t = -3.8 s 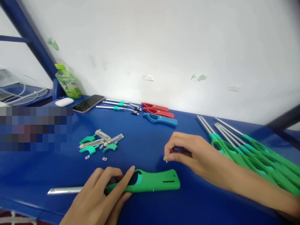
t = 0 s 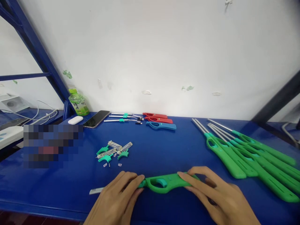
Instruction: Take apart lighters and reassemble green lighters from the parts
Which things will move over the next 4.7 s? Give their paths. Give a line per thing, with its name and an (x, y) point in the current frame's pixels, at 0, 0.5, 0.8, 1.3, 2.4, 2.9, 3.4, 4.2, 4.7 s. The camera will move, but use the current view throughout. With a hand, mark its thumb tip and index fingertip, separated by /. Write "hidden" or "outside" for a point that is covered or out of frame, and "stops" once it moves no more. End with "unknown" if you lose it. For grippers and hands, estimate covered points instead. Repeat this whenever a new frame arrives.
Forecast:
green lighter body (main shell): (170, 182) (173, 183) (171, 185) (174, 188) (182, 188) (178, 188) (176, 191) (183, 189) (180, 188)
green lighter cover shell: hidden hidden hidden (176, 167) (183, 157) stops
teal lighter trigger: hidden hidden hidden (165, 184) (168, 183) hidden hidden (116, 167) (116, 167)
clear fuel tank: hidden hidden hidden hidden (185, 181) (185, 181) (186, 185) (187, 178) (179, 176)
metal nozzle tube with teal collar and igniter: (97, 191) (138, 187) (137, 185) (138, 185) (117, 182) (137, 183) (137, 183) (116, 186) (112, 188)
screwdriver with dark red handle: (206, 181) (203, 201) (181, 200) (196, 183) (214, 200) (215, 200) (213, 194) (214, 194) (211, 196)
left hand: (137, 187)/(147, 179) (140, 187)/(145, 181) (138, 184)/(146, 178) (138, 184)/(145, 181) (152, 182)/(160, 182) unknown
right hand: (193, 185)/(178, 175) (177, 197)/(173, 175) (161, 197)/(158, 180) (171, 172)/(166, 160) (192, 186)/(182, 176) (193, 186)/(183, 177) (189, 185)/(184, 182) (199, 177)/(190, 172) (189, 180)/(181, 173)

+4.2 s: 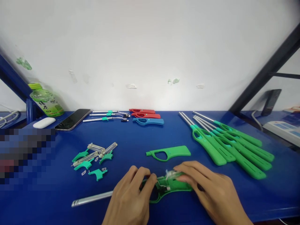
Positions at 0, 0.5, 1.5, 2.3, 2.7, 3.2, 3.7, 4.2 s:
green lighter body (main shell): (171, 187) (168, 188) (158, 191) (156, 192) (162, 191) (163, 191) (168, 192) (165, 182)
clear fuel tank: (174, 175) (166, 175) (150, 162) (115, 161) stops
metal nozzle tube with teal collar and igniter: (96, 198) (90, 202) (109, 198) (112, 196) (128, 192) (124, 188) (91, 183) (105, 107)
screwdriver with dark red handle: (201, 187) (198, 192) hidden hidden (198, 198) (197, 199) (197, 198) (197, 190)
left hand: (138, 184)/(154, 177) (149, 184)/(155, 173) (100, 165)/(108, 167) (111, 187)/(120, 184) (115, 196)/(126, 195) (126, 191)/(137, 188) (138, 181)/(148, 183) (122, 110)/(119, 105)
right hand: (186, 173)/(178, 168) (176, 179)/(169, 171) (151, 165)/(148, 161) (166, 197)/(162, 180) (174, 194)/(165, 180) (175, 194)/(165, 180) (174, 194)/(166, 180) (177, 182)/(169, 169)

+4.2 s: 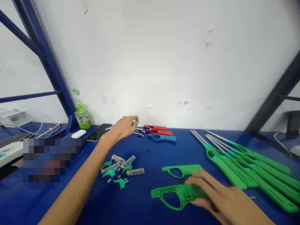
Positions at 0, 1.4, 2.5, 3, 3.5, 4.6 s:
green lighter body (main shell): (183, 194) (167, 146) (165, 146) (164, 145) (163, 144) (165, 142)
green lighter cover shell: (184, 170) (177, 165) (166, 149) (165, 147) (164, 146) (165, 144)
metal nozzle tube with teal collar and igniter: (129, 123) (126, 136) hidden hidden (126, 137) (128, 136)
screwdriver with dark red handle: (216, 207) (217, 155) (212, 149) (206, 146) (201, 144) outside
left hand: (141, 126)/(138, 121) (129, 138)/(128, 134) unknown
right hand: (195, 197)/(186, 184) (177, 172)/(178, 161) (173, 152)/(172, 148) unknown

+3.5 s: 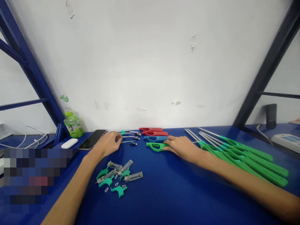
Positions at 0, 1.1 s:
screwdriver with dark red handle: (196, 142) (291, 183)
green long-neck lighter: (209, 149) (214, 158)
left hand: (124, 141)/(123, 137) (124, 135)/(122, 130)
right hand: (167, 152)/(165, 144) (211, 154)/(221, 158)

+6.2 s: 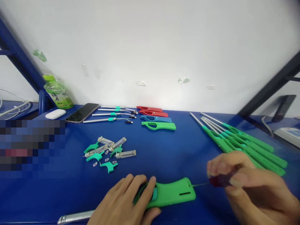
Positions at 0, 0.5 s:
right hand: (221, 183)/(227, 184) (218, 179)/(221, 175)

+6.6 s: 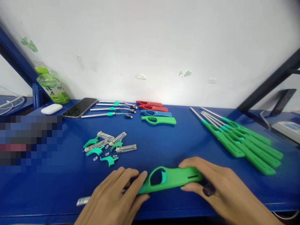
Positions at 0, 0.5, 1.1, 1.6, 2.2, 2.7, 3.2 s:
screwdriver with dark red handle: (209, 189) (210, 185) (228, 197) (215, 183) (195, 193) (174, 190) (199, 192)
green long-neck lighter: (170, 178) (169, 174) (177, 178) (175, 169) (175, 174) (166, 176) (172, 176)
left hand: (140, 194)/(148, 174) (130, 185)/(143, 181) (135, 186)/(143, 185) (139, 183)/(143, 171) (141, 181)/(146, 169) (139, 181)/(147, 176) (140, 179)/(146, 179)
right hand: (182, 185)/(179, 170) (182, 178)/(173, 163) (200, 169)/(187, 168) (191, 168)/(182, 165) (166, 196)/(164, 166) (156, 178)/(153, 171) (169, 175)/(164, 165)

